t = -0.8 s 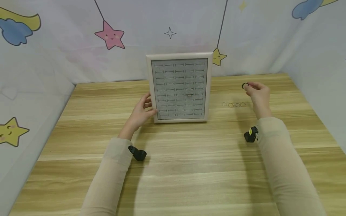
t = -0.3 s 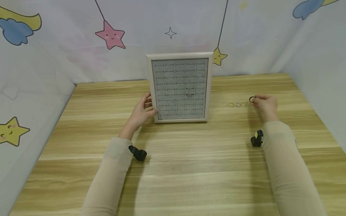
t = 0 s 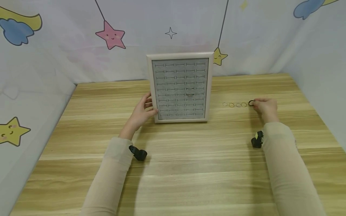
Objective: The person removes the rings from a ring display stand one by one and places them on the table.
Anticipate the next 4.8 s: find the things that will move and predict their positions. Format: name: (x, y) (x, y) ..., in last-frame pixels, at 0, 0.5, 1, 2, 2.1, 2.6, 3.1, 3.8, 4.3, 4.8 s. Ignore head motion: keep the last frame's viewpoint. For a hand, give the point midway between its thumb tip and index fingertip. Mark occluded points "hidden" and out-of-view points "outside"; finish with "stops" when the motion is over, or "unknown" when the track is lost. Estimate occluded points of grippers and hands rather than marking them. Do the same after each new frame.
thin dark metal ring: (190, 95) (190, 95) (190, 95) (190, 95) (190, 95) (190, 95) (190, 95) (189, 95) (190, 94) (200, 83)
right hand: (247, 101) (247, 102) (250, 100) (213, 74) (207, 76) (189, 92) (186, 96) (186, 97) (188, 96) (197, 83)

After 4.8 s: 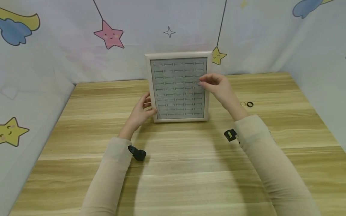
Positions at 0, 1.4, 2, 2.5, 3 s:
thin dark metal ring: (198, 82) (259, 100) (258, 104) stops
right hand: (196, 83) (254, 99) (253, 102) stops

